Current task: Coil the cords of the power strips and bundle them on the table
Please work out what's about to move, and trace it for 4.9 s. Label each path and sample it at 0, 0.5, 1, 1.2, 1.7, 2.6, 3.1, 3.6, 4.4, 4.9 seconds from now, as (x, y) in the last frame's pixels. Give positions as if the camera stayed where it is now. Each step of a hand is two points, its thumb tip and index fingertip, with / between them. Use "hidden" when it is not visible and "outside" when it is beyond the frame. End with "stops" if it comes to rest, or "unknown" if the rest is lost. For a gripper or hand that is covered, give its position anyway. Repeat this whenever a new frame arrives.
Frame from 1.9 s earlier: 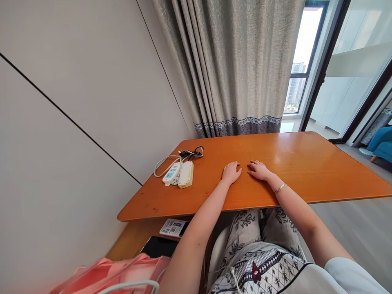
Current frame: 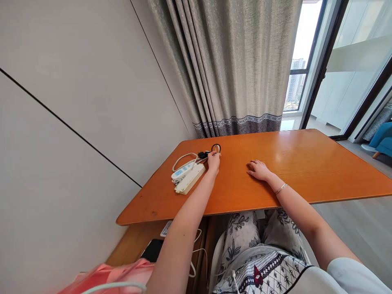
cream power strip with black cord: (190, 179) (220, 174) (221, 174) (221, 174) (222, 174) (221, 174) (213, 174) (208, 174) (216, 174) (215, 174)
white and blue power strip with white cord: (183, 171) (224, 162) (225, 163) (226, 163) (228, 162) (227, 163) (226, 164) (238, 162) (233, 160) (234, 162)
left hand: (219, 154)/(216, 151) (246, 157)/(245, 154) (251, 164)/(247, 156) (254, 168)/(248, 156) (248, 160)/(251, 164) (249, 168)/(253, 160) (242, 157)/(243, 159) (230, 154)/(233, 159) (245, 160)/(247, 166) (240, 158)/(244, 163)
right hand: (248, 171)/(247, 164) (252, 161)/(256, 144) (251, 157)/(251, 149) (251, 155)/(252, 154) (257, 151)/(257, 154) (259, 150)/(259, 153) (269, 146)/(267, 150) (278, 148)/(277, 146) (266, 149)/(264, 149) (270, 150)/(266, 151)

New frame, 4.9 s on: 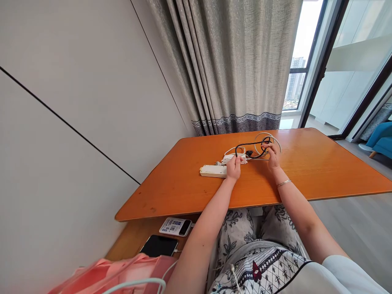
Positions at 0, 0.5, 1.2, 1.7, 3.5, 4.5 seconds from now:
cream power strip with black cord: (214, 171) (211, 170) (205, 169) stops
left hand: (239, 156)/(243, 160) (221, 152)/(227, 159) (207, 152)/(214, 158) (212, 151)/(218, 158) (224, 151)/(229, 159) (223, 151)/(228, 158)
right hand: (268, 148)/(264, 149) (270, 148)/(271, 143) (272, 149)/(268, 147) (264, 155)/(265, 153) (260, 151)/(256, 150) (282, 143)/(277, 143)

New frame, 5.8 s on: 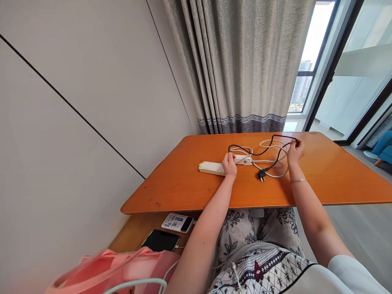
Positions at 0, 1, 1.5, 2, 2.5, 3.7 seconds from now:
right hand: (295, 139)/(293, 141) (298, 141)/(292, 137) (277, 158)/(272, 155) (270, 157)/(277, 143) (275, 148)/(272, 143) (273, 158)/(271, 155)

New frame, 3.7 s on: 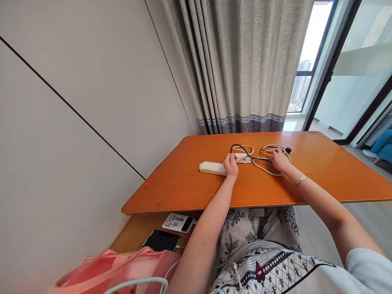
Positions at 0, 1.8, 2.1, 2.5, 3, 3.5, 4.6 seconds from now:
right hand: (272, 158)/(270, 154) (279, 168)/(277, 162) (275, 177)/(274, 179) (271, 167)/(269, 170) (271, 163)/(270, 165) unknown

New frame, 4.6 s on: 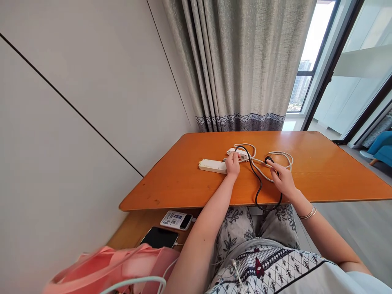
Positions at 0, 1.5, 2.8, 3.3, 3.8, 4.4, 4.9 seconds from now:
cream power strip with black cord: (213, 166) (244, 181) (246, 179) (244, 176) (249, 183) (249, 183) (239, 191)
left hand: (236, 151)/(239, 158) (255, 137)/(251, 144) (258, 148)/(257, 154) (253, 149)/(252, 156) (254, 154)/(256, 169) (258, 149)/(252, 163) (226, 137)/(227, 153)
right hand: (271, 169)/(264, 161) (277, 133)/(271, 140) (253, 185)/(254, 185) (271, 181)/(267, 180) (270, 153)/(268, 153) (278, 149)/(270, 144) (282, 160)/(273, 165)

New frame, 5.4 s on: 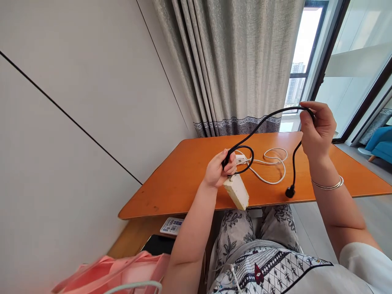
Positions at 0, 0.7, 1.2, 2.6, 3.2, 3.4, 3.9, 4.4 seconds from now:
cream power strip with black cord: (236, 191) (235, 184) (237, 186) (245, 196) (244, 196) (244, 193) (241, 187) (241, 187)
left hand: (228, 143)/(229, 161) (212, 136)/(221, 150) (225, 142)/(229, 155) (236, 141)/(238, 161) (238, 143)/(241, 160) (237, 142)/(240, 157) (238, 136)/(244, 151) (236, 135)/(238, 154)
right hand: (302, 113)/(293, 102) (253, 183)/(252, 187) (253, 179)/(253, 180) (253, 152)/(244, 146) (248, 153)/(249, 153) (252, 154)/(246, 146) (250, 142)/(241, 139) (249, 145)/(243, 132)

